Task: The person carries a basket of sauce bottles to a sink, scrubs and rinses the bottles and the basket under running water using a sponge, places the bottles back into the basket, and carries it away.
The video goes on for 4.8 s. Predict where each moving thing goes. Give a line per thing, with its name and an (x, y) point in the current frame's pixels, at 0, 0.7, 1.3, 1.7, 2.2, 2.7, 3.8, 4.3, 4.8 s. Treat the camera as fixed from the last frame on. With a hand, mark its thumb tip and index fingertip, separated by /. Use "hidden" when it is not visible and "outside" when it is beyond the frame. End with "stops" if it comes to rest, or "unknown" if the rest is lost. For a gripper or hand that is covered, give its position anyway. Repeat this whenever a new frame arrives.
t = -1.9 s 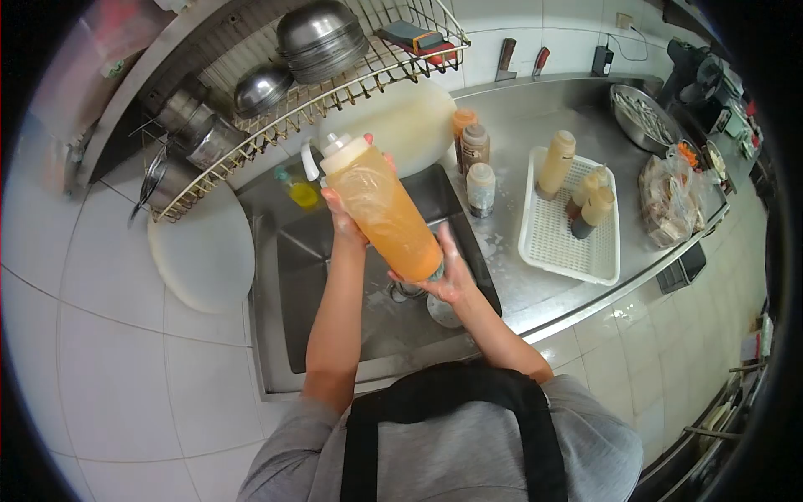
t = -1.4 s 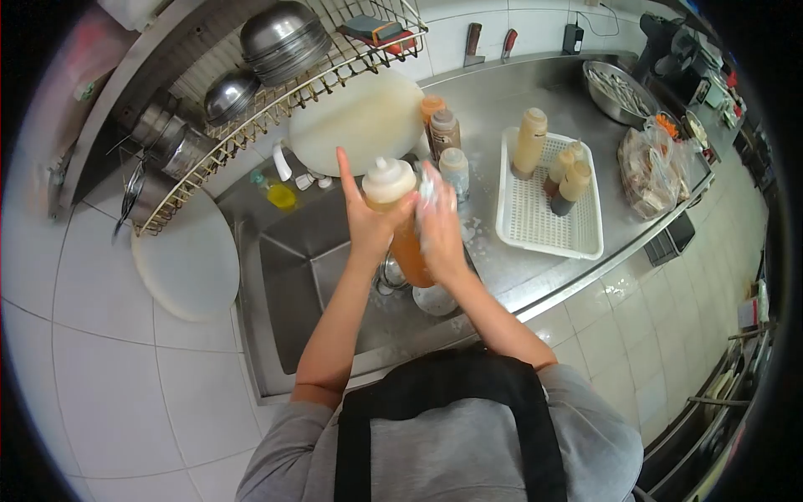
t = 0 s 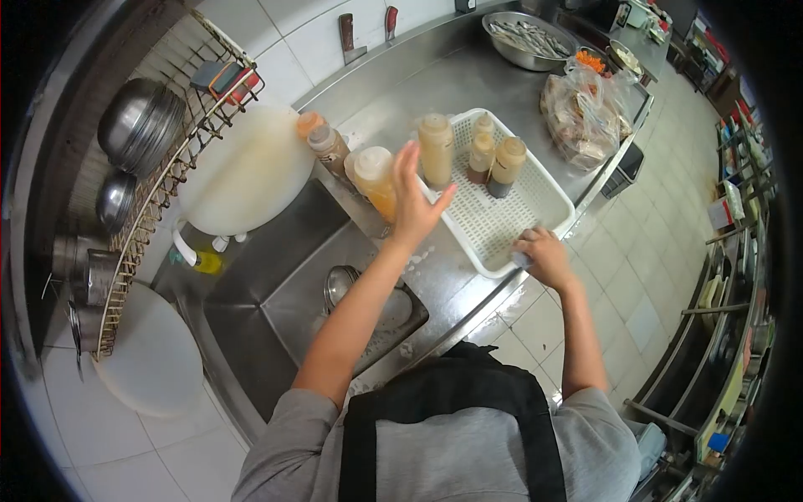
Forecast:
large squeeze bottle of beige sauce: (435, 152) (375, 209) (265, 313) (266, 226) (301, 232) (330, 252) (341, 195) stops
medium squeeze bottle of dark sauce: (506, 167) (506, 167) (506, 167) (506, 167) (506, 167) (506, 167) (506, 163) (432, 217) (345, 293)
soapy blue-green sponge: (521, 259) (420, 194) (316, 299) (309, 255) (301, 226) (338, 207) (528, 162) (455, 210) (362, 239)
left hand: (457, 193)/(412, 145) (348, 186)/(331, 157) (167, 315)/(187, 264) (317, 284)/(277, 246) (358, 281)/(321, 254) (348, 278)/(344, 248) (377, 226)/(333, 221) (450, 233)/(427, 208) (363, 322)/(384, 283)
right hand: (526, 263)/(514, 250) (420, 168)/(406, 181) (314, 347)/(283, 296) (294, 274)/(299, 224) (277, 242)/(301, 202) (297, 231)/(315, 195) (494, 160)/(531, 146) (412, 229)/(449, 173) (333, 269)/(330, 232)

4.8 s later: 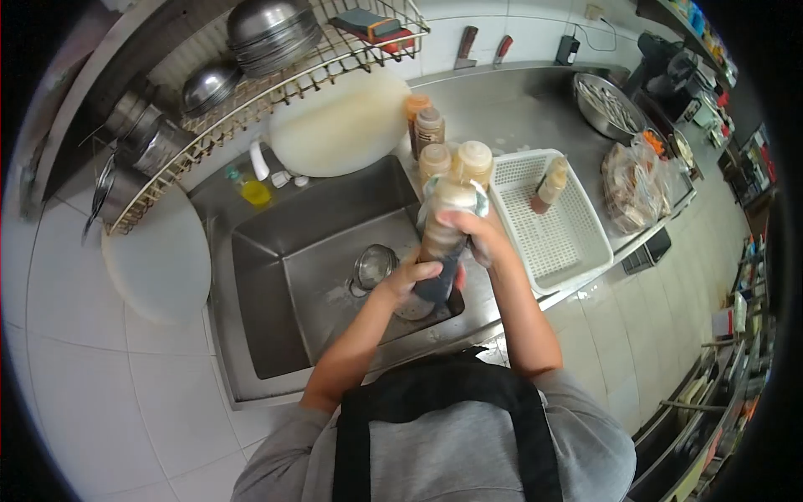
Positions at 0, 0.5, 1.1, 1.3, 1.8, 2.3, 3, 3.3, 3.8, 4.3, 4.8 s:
medium squeeze bottle of dark sauce: (443, 241) (407, 240) (444, 220) (454, 211) (455, 205) stops
small squeeze bottle of red-brown sauce: (550, 190) (550, 190) (550, 190) (550, 190) (553, 186) (498, 209) (444, 230) (448, 226) (465, 242) (476, 220) (476, 220)
soapy blue-green sponge: (474, 201) (437, 200) (463, 241) (472, 223) (566, 195) (521, 210) (466, 207) (473, 207) (482, 256) (511, 238) (561, 172)
left hand: (445, 274)/(464, 251) (423, 284)/(436, 263) (448, 277)/(443, 245) (460, 248)/(448, 218) (455, 255)/(430, 228) (496, 245)/(487, 219) (453, 272)/(447, 250) (463, 276)/(464, 260) (466, 287)/(457, 241) (459, 274)/(463, 235) (453, 288)/(466, 257)
right hand: (445, 214)/(442, 188) (395, 226)/(398, 186) (433, 251)/(463, 223) (448, 232)/(472, 207) (544, 183)/(579, 192) (485, 215)/(516, 184) (429, 230)/(437, 198) (430, 224)/(443, 190) (448, 263)/(477, 238) (492, 247)/(508, 227) (541, 164)/(571, 165)

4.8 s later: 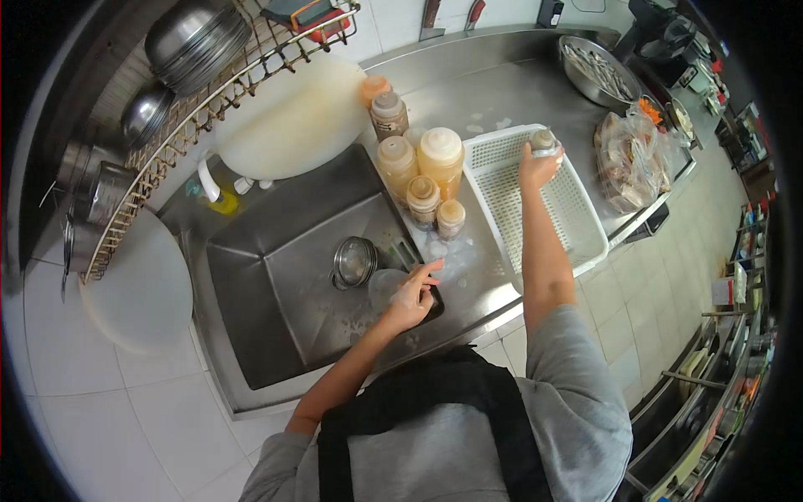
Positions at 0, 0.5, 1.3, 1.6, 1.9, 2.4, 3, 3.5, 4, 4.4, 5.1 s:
small squeeze bottle of black sauce: (541, 148) (464, 230) (407, 272) (405, 244) (451, 251) (450, 243) stops
white perforated plastic basket: (533, 206) (533, 206) (533, 206) (533, 206) (533, 206) (537, 202) (440, 247) (276, 298) (238, 326) (259, 313) (256, 308)
soapy blue-green sponge: (547, 151) (472, 248) (428, 259) (422, 267) (468, 263) (531, 248) (544, 393) (277, 255) (342, 276) (395, 286) (245, 289)
left hand: (427, 295)/(439, 261) (472, 262)/(458, 238) (418, 334)/(428, 314) (426, 278)/(425, 262) (451, 294)/(445, 256) (462, 254)/(443, 235) (254, 307)/(307, 269) (251, 352)/(250, 327) (240, 359)/(213, 352) (262, 355)/(245, 355) (256, 359)/(235, 346)
right hand: (524, 143)/(559, 142) (434, 247)/(461, 213) (380, 281)/(385, 229) (381, 283)/(398, 245) (437, 266)/(462, 245) (515, 263)/(527, 246) (535, 387)/(511, 376) (262, 265)/(271, 258) (338, 286)/(336, 280) (391, 301)/(392, 285) (252, 295)/(244, 282)

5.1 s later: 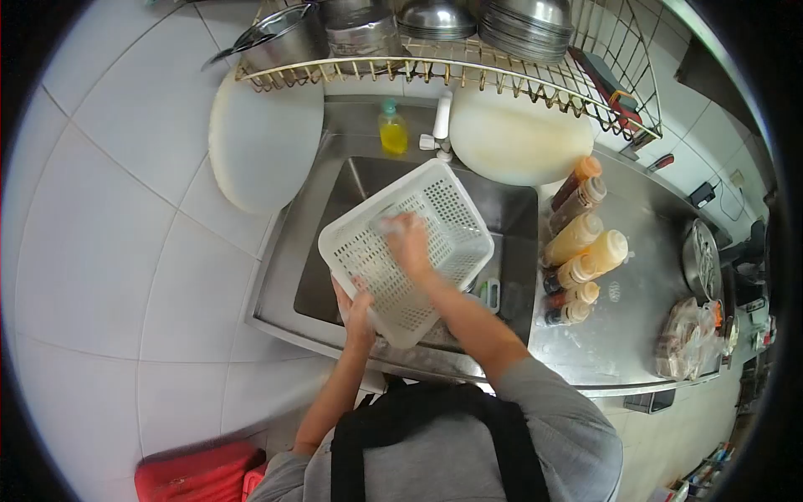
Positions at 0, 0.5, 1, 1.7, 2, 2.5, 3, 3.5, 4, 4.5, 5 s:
white perforated plastic basket: (405, 251) (402, 266) (409, 252) (405, 248) (404, 242) (388, 249) (359, 234) (382, 235) (383, 257) (404, 268) (398, 248)
soapy blue-green sponge: (386, 226) (426, 202) (377, 251) (400, 233) (423, 257) (456, 284) (381, 321) (375, 303) (450, 294) (488, 193) (441, 223)
left hand: (368, 294)/(344, 266) (364, 304)/(324, 254) (361, 294)/(338, 257) (356, 296)/(336, 256) (357, 291)/(328, 239) (322, 258)/(325, 234) (340, 277)/(344, 261) (350, 281)/(338, 268) (309, 266)/(320, 257) (305, 230)/(326, 232) (317, 233)/(335, 243)
right hand: (390, 235)/(391, 220) (420, 210)/(421, 203) (375, 250)/(377, 243) (395, 237)/(395, 225) (414, 264)/(409, 257) (447, 288)/(431, 276) (383, 328)/(367, 306) (370, 316)/(361, 283) (443, 295)/(430, 284) (457, 192)/(463, 188) (410, 216)/(405, 205)

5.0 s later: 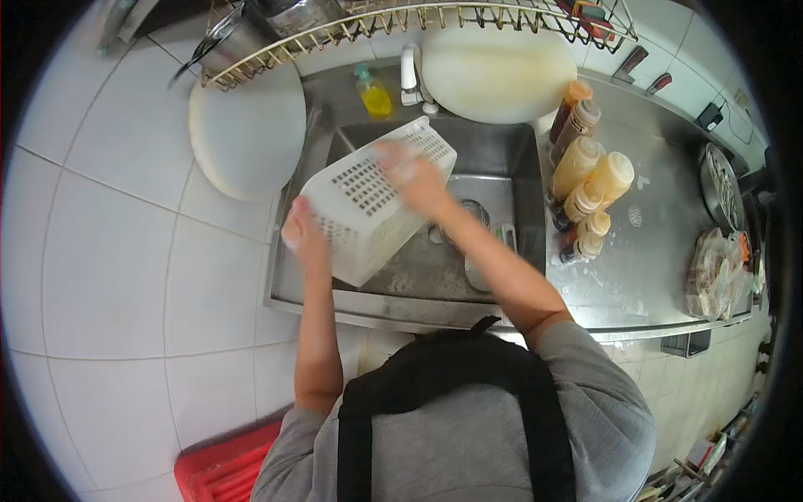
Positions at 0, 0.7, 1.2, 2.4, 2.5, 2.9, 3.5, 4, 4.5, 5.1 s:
white perforated plastic basket: (376, 201) (382, 207) (366, 187) (355, 231) (362, 236) (383, 230) (378, 211) (423, 157) (433, 147) (417, 150)
soapy blue-green sponge: (399, 163) (467, 166) (388, 209) (484, 252) (484, 255) (485, 268) stops
left hand: (296, 202)/(319, 209) (281, 224)/(303, 209) (303, 208)/(323, 193) (304, 222)/(317, 218) (322, 220)/(329, 218) (372, 223)/(369, 218) (376, 201)/(375, 192) (425, 127)/(424, 128) (422, 99)/(423, 98) (408, 99)/(410, 93)
right hand: (382, 167)/(377, 158) (475, 159)/(462, 156) (381, 242)/(370, 217) (471, 242)/(480, 237) (463, 221)/(467, 218) (388, 109)/(392, 93) (410, 131)/(407, 132) (427, 116)/(427, 112) (448, 123)/(450, 123) (428, 128)/(429, 129)

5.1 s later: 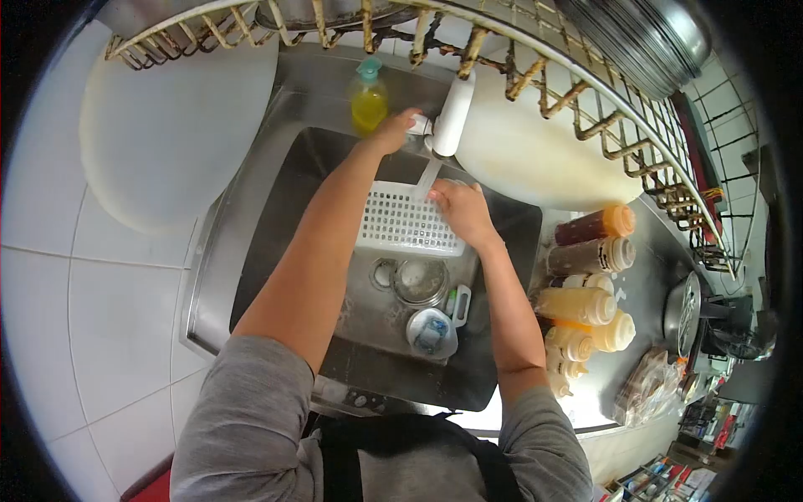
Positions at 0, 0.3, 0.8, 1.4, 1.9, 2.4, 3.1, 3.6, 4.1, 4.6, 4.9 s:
white perforated plastic basket: (408, 220) (406, 216) (407, 216) (427, 227) (394, 233) (384, 204) (424, 248) (400, 249) (402, 224) (383, 228) (399, 225)
left hand: (413, 123)/(418, 113) (413, 150)/(403, 143) (406, 189)/(402, 185) (404, 189)/(402, 188) (334, 202)/(333, 210) (440, 181)/(436, 176) (370, 228)/(386, 234) (357, 225)/(371, 196) (410, 198)/(443, 186) (322, 212)/(322, 208) (381, 194)/(381, 184)
right hand: (434, 195)/(433, 194) (433, 191)/(431, 189) (405, 182)/(398, 179) (434, 185)/(438, 190) (454, 165)/(448, 159) (426, 193)/(432, 165) (394, 266)/(396, 251) (409, 189)/(400, 185) (467, 191)/(456, 162) (432, 183)/(421, 174) (406, 176)/(398, 173)

